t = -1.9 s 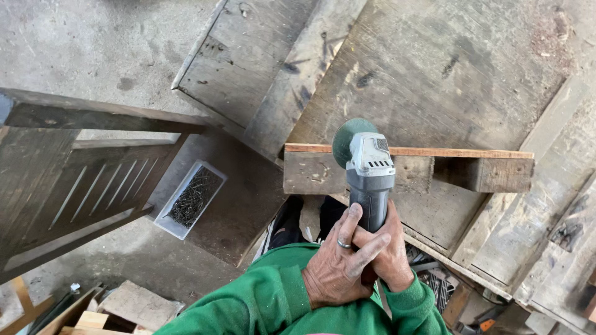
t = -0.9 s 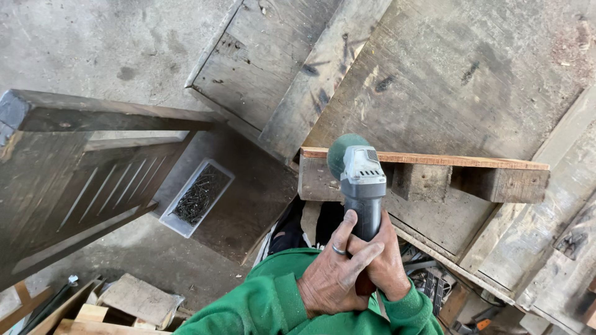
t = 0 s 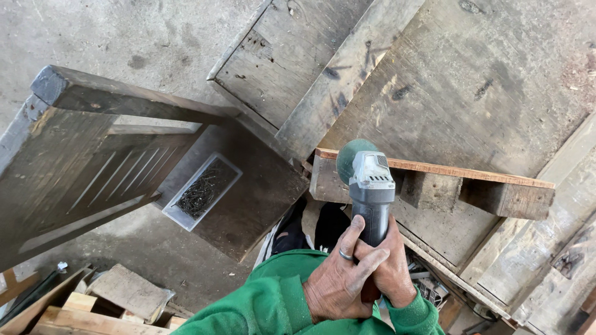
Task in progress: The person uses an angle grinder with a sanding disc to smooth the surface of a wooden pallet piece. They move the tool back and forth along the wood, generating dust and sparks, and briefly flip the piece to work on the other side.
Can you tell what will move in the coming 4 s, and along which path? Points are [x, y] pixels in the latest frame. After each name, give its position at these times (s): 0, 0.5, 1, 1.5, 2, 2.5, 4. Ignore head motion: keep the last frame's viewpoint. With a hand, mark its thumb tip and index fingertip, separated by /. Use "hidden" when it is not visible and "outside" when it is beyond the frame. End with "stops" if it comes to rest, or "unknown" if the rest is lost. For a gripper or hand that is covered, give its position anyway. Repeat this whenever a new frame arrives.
angle grinder with green sanding disc: [372, 203] [367, 208] [348, 210] [351, 209] [345, 203] [360, 211] [394, 212]
left hand: [374, 305]/[384, 250] [370, 267]/[331, 207] [372, 221]/[372, 216] [374, 217]/[373, 212] [367, 209]/[371, 207] [380, 220]/[379, 215] [419, 224]/[416, 218]
right hand: [350, 239]/[369, 223] [352, 247]/[370, 218] [349, 264]/[362, 208] [352, 262]/[372, 206] [352, 262]/[365, 205] [359, 264]/[376, 208] [388, 260]/[413, 213]

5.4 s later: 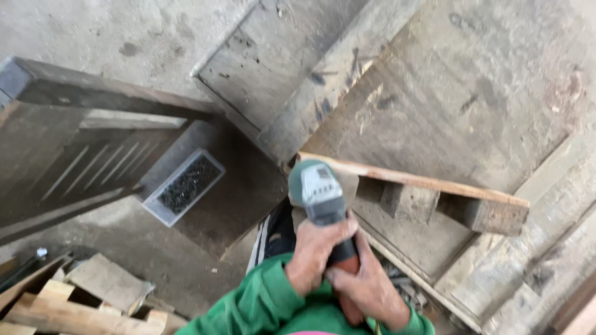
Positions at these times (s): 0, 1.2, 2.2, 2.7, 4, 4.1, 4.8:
angle grinder with green sanding disc: [329, 217] [320, 253] [326, 248] [333, 258] [343, 265] [350, 266] [343, 264]
left hand: [353, 230]/[353, 228] [343, 266]/[340, 253] [347, 266]/[345, 253] [355, 274]/[351, 258] [365, 279]/[360, 263] [373, 282]/[369, 268] [365, 277]/[361, 265]
right hand: [333, 280]/[349, 228] [330, 315]/[340, 245] [331, 307]/[346, 245] [339, 316]/[353, 250] [352, 320]/[361, 252] [355, 320]/[369, 256] [352, 324]/[360, 257]

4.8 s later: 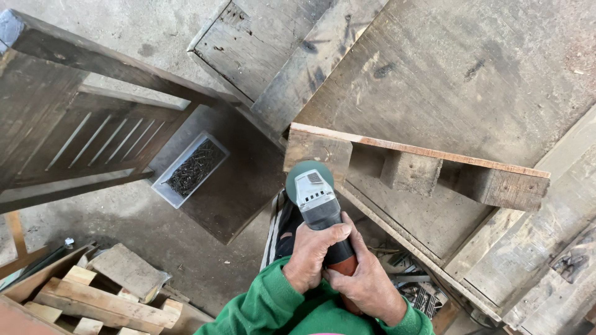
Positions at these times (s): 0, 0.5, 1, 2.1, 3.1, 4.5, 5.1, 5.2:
angle grinder with green sanding disc: [324, 218] [340, 210] [341, 187] [314, 191] [348, 185] [355, 185] [313, 184] [325, 189]
left hand: [344, 228]/[343, 220] [362, 218]/[359, 211] [362, 205]/[360, 199] [336, 189]/[335, 180] [369, 195]/[366, 190] [373, 197]/[372, 192] [332, 193]/[334, 188] [344, 198]/[344, 189]
right hand: [330, 276]/[343, 214] [334, 260]/[357, 209] [331, 245]/[359, 207] [314, 237]/[335, 181] [340, 236]/[357, 201] [344, 237]/[374, 190] [313, 240]/[336, 179] [322, 244]/[346, 185]

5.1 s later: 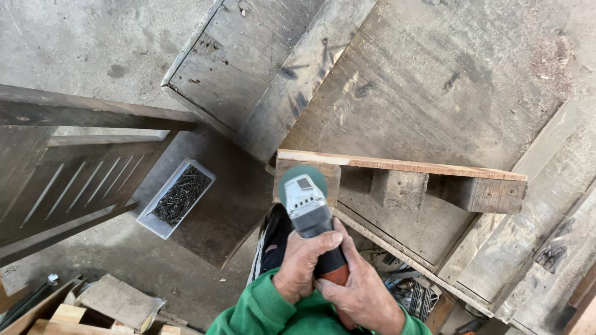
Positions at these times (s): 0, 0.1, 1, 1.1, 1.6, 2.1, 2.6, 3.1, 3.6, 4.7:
angle grinder with green sanding disc: [315, 225] [327, 228] [318, 230] [322, 232] [320, 237] [345, 243] [350, 234] [353, 235] [353, 226] [334, 215]
left hand: [336, 236]/[336, 226] [348, 239]/[346, 226] [341, 245]/[343, 235] [343, 247]/[343, 235] [343, 251]/[341, 240] [371, 260]/[367, 248] [376, 253]/[372, 242] [378, 251]/[373, 238] [378, 241]/[373, 229] [358, 228]/[355, 219]
right hand: [321, 284]/[337, 215] [330, 287]/[347, 220] [328, 292]/[339, 229] [333, 294]/[344, 229] [332, 299]/[342, 231] [347, 300]/[365, 238] [346, 292]/[368, 238] [350, 294]/[370, 232] [353, 285]/[369, 224] [335, 274]/[356, 211]

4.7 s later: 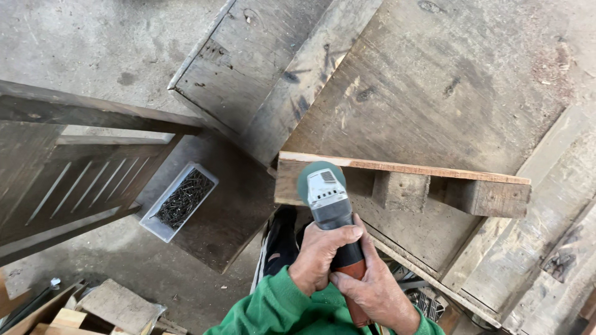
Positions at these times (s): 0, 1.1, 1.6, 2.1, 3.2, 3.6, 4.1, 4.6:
angle grinder with green sanding disc: [333, 218] [351, 261] [346, 254] [341, 263] [328, 258] [311, 229] [301, 252] [319, 267]
left hand: [357, 230]/[354, 222] [377, 278]/[371, 264] [369, 273]/[366, 259] [364, 273]/[362, 261] [352, 270]/[351, 257] [334, 240]/[333, 229] [323, 264]/[322, 252] [341, 281]/[336, 266]
right hand: [334, 277]/[356, 215] [351, 320]/[369, 257] [348, 314]/[366, 251] [343, 321]/[359, 256] [335, 315]/[348, 248] [318, 289]/[331, 222] [313, 314]/[322, 240] [328, 327]/[338, 255]

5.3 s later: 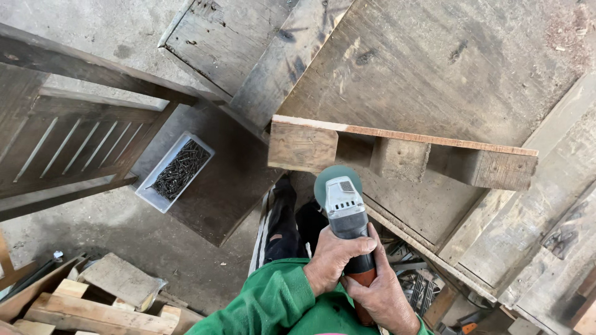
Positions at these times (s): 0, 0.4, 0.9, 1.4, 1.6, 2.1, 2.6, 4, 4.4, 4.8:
angle grinder with green sanding disc: [349, 226] [323, 218] [354, 173] [377, 174] [386, 176] [413, 177] [432, 177] [366, 173] [362, 165] [352, 155]
left hand: [371, 242]/[368, 229] [345, 230]/[343, 219] [377, 186]/[374, 180] [403, 186]/[398, 182] [413, 185]/[404, 177] [440, 186]/[433, 181] [460, 187]/[451, 180] [393, 176]/[387, 174] [389, 166]/[382, 162] [380, 156]/[373, 152]
right hand: [344, 276]/[369, 223] [328, 276]/[346, 211] [346, 227]/[377, 177] [371, 227]/[395, 180] [387, 227]/[405, 178] [416, 227]/[429, 179] [438, 229]/[446, 177] [391, 224]/[382, 167] [388, 216]/[379, 158] [380, 207]/[369, 151]

